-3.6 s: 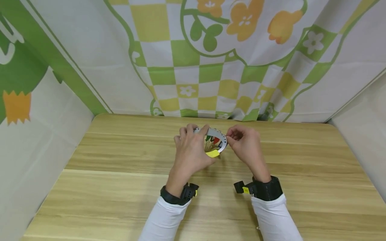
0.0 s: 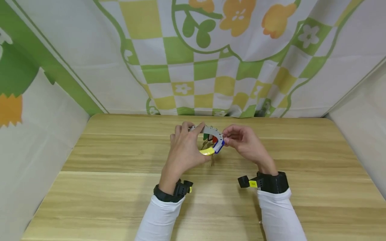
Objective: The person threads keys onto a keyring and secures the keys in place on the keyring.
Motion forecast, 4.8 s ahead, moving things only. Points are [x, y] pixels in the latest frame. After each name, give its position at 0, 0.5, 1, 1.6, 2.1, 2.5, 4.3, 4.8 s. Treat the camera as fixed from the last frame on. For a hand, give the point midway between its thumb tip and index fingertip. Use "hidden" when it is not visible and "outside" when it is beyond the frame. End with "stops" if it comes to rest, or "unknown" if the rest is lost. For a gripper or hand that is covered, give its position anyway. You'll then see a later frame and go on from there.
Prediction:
right hand: [217, 138] [215, 135] [217, 135] stops

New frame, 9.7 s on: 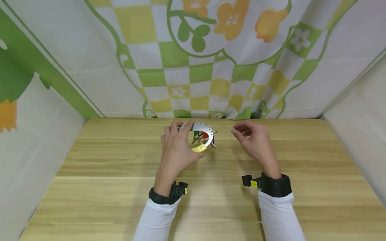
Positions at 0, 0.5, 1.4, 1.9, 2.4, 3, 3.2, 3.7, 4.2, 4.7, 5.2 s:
metal key organizer ring with yellow grip and tagged keys: [198, 137] [195, 135] [191, 135] [191, 135] [198, 137] [208, 138] [209, 138] [208, 130] [207, 129] [209, 126] [213, 125]
left hand: [194, 137] [192, 135] [188, 134] [184, 134] [189, 134] [194, 133] [193, 132] [192, 130] [190, 124] stops
right hand: [226, 129] [224, 123] [219, 122] [218, 121] [204, 127] [206, 128] [210, 129] [217, 129] [213, 129] [212, 131] [217, 126]

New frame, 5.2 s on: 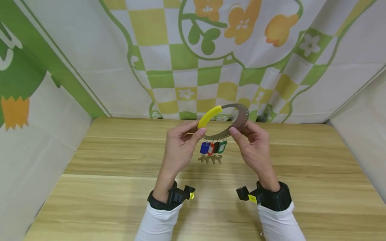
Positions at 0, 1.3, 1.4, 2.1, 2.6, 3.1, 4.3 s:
metal key organizer ring with yellow grip and tagged keys: [221, 127] [219, 152] [219, 152] [215, 143] [213, 140] [212, 142] [210, 146]
left hand: [199, 126] [202, 146] [202, 145] [195, 135] [195, 135] [196, 138] [197, 140]
right hand: [225, 128] [227, 149] [226, 148] [225, 136] [223, 135] [220, 137] [219, 139]

